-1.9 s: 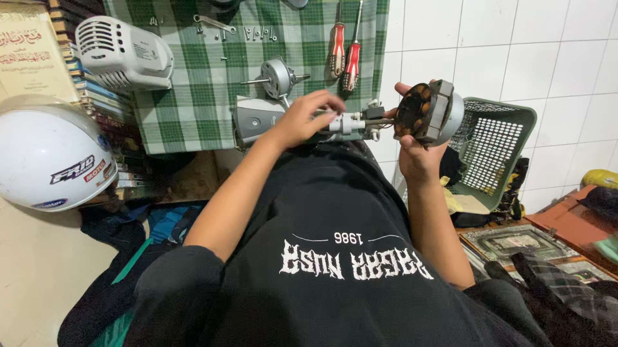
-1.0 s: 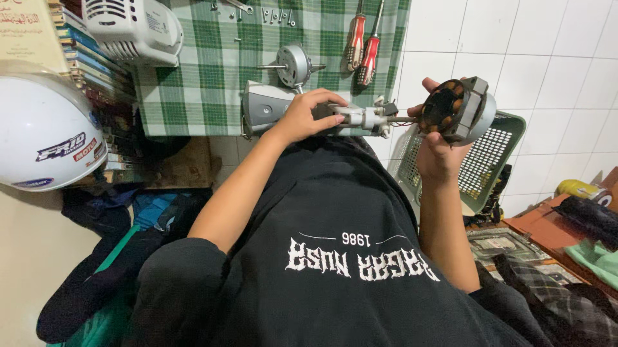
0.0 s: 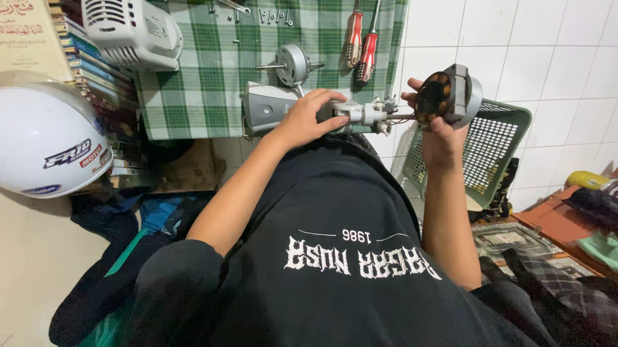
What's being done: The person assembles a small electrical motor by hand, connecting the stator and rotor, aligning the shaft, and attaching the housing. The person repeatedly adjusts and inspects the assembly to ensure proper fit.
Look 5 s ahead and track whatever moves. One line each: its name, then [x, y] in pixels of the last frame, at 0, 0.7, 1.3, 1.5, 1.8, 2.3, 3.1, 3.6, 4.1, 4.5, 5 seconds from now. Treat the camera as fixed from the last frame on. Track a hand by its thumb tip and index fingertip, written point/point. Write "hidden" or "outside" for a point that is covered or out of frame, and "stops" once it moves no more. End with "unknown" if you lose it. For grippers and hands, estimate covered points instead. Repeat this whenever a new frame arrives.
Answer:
motor stator with copper coils and rear housing: [450, 97] [441, 102] [443, 99] [444, 99] [445, 99] [439, 100] [438, 100] [436, 99] [437, 98] [439, 98] [426, 99]
rotor with shaft and silver end cover: [292, 65] [292, 65] [285, 61] [287, 50] [319, 50] [376, 93] [382, 98] [381, 96] [389, 97] [388, 95] [368, 103]
gray fan stand with neck joint and wiring: [297, 112] [329, 118] stops
left hand: [344, 120]/[343, 99] [306, 77]/[282, 39] [298, 82]/[269, 49] [298, 70]/[278, 41] [320, 69]/[314, 44] [381, 106]/[363, 86] [387, 116]/[369, 92] [386, 117]/[370, 89] [396, 121]/[377, 89] [397, 107]/[379, 94] [378, 71]/[366, 109]
right hand: [433, 120]/[434, 78] [426, 122]/[434, 81] [470, 113]/[435, 81] [487, 109]/[431, 80] [484, 109]/[433, 82] [463, 120]/[428, 82] [449, 124]/[438, 72] [441, 124]/[440, 66] [442, 124]/[442, 66] [438, 128]/[448, 64] [415, 138]/[437, 59]

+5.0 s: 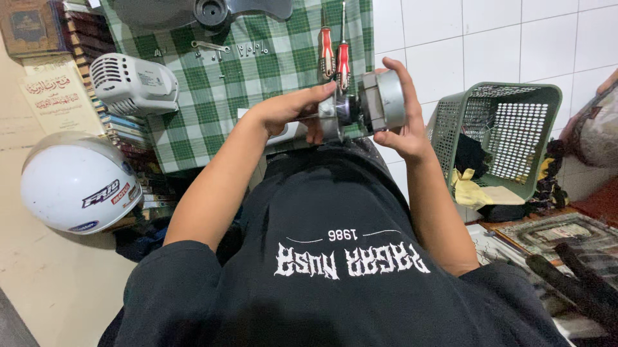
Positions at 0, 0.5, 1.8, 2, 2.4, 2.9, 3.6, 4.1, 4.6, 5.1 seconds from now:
motor stator with copper coils and rear housing: [380, 100] [387, 95] [381, 95] [386, 96] [403, 95] [427, 94] [388, 98] [364, 107] [359, 112] [359, 114]
rotor with shaft and silver end cover: [332, 112] [337, 104] [334, 102] [338, 104] [356, 102] [384, 101] [353, 101] [335, 108] [334, 113] [331, 116]
left hand: [330, 82]/[337, 118] [343, 107]/[333, 106] [338, 110]/[333, 110] [347, 130]/[329, 96] [371, 135]/[332, 86] [392, 138]/[353, 93] [365, 133]/[338, 96] [341, 110]/[334, 121] [340, 140]/[343, 102] [339, 149]/[341, 106]
right hand: [373, 139]/[389, 60] [391, 121]/[391, 57] [389, 121]/[388, 60] [403, 115]/[389, 68] [435, 102]/[400, 78] [450, 108]/[421, 71] [391, 128]/[389, 73] [364, 141]/[369, 74] [359, 147]/[365, 77] [363, 146]/[363, 80]

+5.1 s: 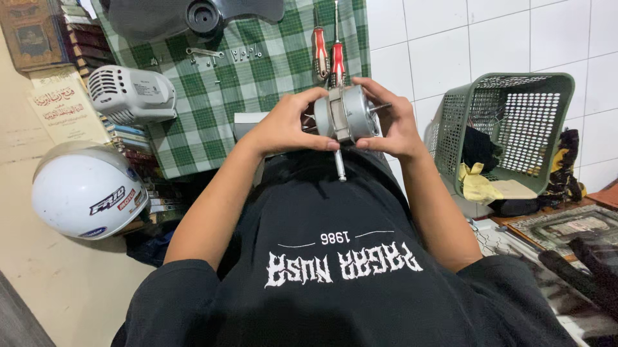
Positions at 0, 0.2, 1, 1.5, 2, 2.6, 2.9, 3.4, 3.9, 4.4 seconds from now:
motor stator with copper coils and rear housing: [353, 113] [351, 118] [352, 120] [354, 114] [354, 113] [342, 113] [344, 107] [378, 102] [387, 101] [393, 98]
rotor with shaft and silver end cover: [325, 117] [324, 122] [322, 127] [328, 121] [327, 119] [312, 115] [313, 105] [355, 90] [364, 87] [375, 86]
left hand: [334, 149]/[335, 105] [332, 149]/[334, 112] [331, 156]/[327, 117] [341, 153]/[330, 104] [340, 152]/[331, 105] [336, 152]/[329, 100] [333, 139]/[326, 89] [356, 130]/[368, 68] [364, 128]/[373, 63] [381, 123]/[404, 57]
right hand: [358, 146]/[356, 78] [356, 150]/[353, 83] [359, 149]/[352, 85] [359, 145]/[355, 82] [357, 149]/[356, 79] [342, 146]/[349, 80] [388, 130]/[356, 70] [395, 110]/[378, 53] [436, 92]/[381, 68] [403, 107]/[389, 62]

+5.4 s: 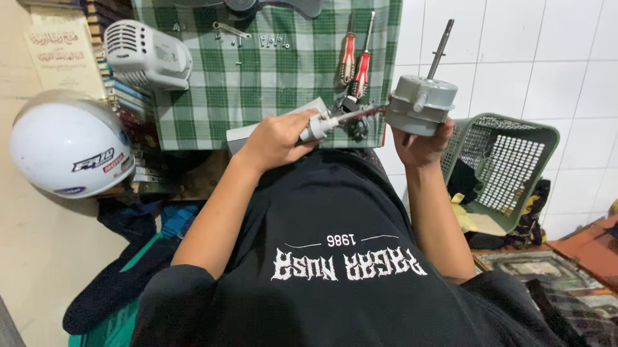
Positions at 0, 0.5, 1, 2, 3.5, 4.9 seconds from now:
motor stator with copper coils and rear housing: [416, 116] [366, 61] [327, 72] [368, 115] [371, 75] [336, 77]
rotor with shaft and silver end cover: [425, 93] [372, 32] [341, 48] [348, 106] [381, 47] [358, 68]
gray fan stand with neck joint and wiring: [282, 132] [261, 140] [244, 160] [228, 114] [234, 135] [237, 143]
left hand: [317, 141]/[314, 111] [285, 131]/[271, 105] [275, 145]/[257, 121] [274, 123]/[276, 100] [275, 117]/[267, 91] [301, 124]/[291, 97]
right hand: [451, 125]/[418, 86] [406, 67]/[369, 45] [349, 89]/[347, 32] [378, 117]/[336, 96] [398, 76]/[367, 56] [338, 95]/[366, 64]

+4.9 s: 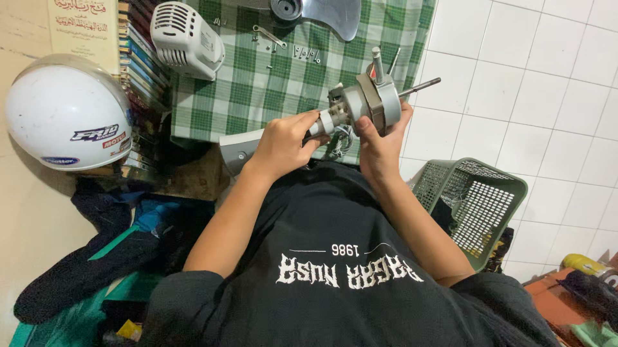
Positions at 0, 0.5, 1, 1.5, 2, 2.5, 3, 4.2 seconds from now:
motor stator with copper coils and rear housing: [364, 104] [367, 102] [381, 102] [387, 112] [378, 114] [369, 126] [367, 127] [347, 122]
rotor with shaft and silver end cover: [386, 100] [389, 99] [405, 98] [412, 104] [395, 107] [370, 110] [367, 113] [346, 109]
gray fan stand with neck joint and wiring: [273, 147] [293, 148] [271, 140] [260, 122] stops
left hand: [322, 139]/[319, 113] [329, 139]/[324, 116] [323, 134]/[320, 110] [304, 126]/[304, 105] [305, 131]/[303, 107] [300, 126]/[299, 102] [302, 127]/[299, 101] [305, 128]/[303, 103]
right hand: [367, 121]/[390, 98] [365, 122]/[388, 101] [384, 115]/[404, 95] [397, 121]/[408, 97] [372, 133]/[406, 104] [348, 138]/[386, 101] [349, 142]/[378, 104] [335, 139]/[352, 97]

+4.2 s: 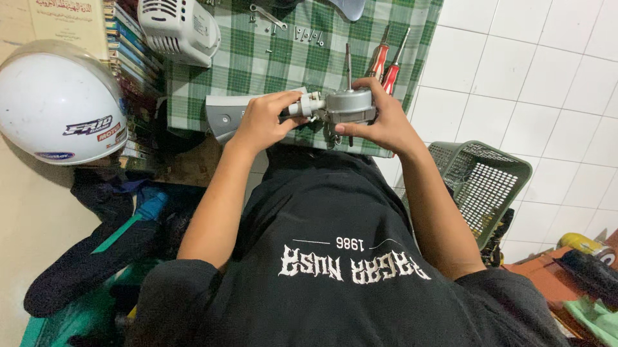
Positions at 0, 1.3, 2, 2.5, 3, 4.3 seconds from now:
motor stator with copper coils and rear housing: [350, 115] [347, 120] [352, 118] [349, 107] [357, 101] [275, 80]
rotor with shaft and silver end cover: [349, 100] [346, 101] [347, 94] [346, 86] [345, 82] [279, 92]
gray fan stand with neck joint and wiring: [258, 114] [256, 115] [256, 116] [255, 116] [267, 123] [319, 144]
left hand: [305, 121]/[302, 94] [301, 124]/[309, 87] [298, 123]/[302, 96] [296, 131]/[299, 96] [275, 135]/[270, 106] [324, 141]/[288, 130]
right hand: [337, 133]/[354, 87] [346, 125]/[356, 99] [362, 85]/[360, 84] [364, 97]/[356, 92] [368, 87]/[360, 82] [258, 71]/[265, 52]

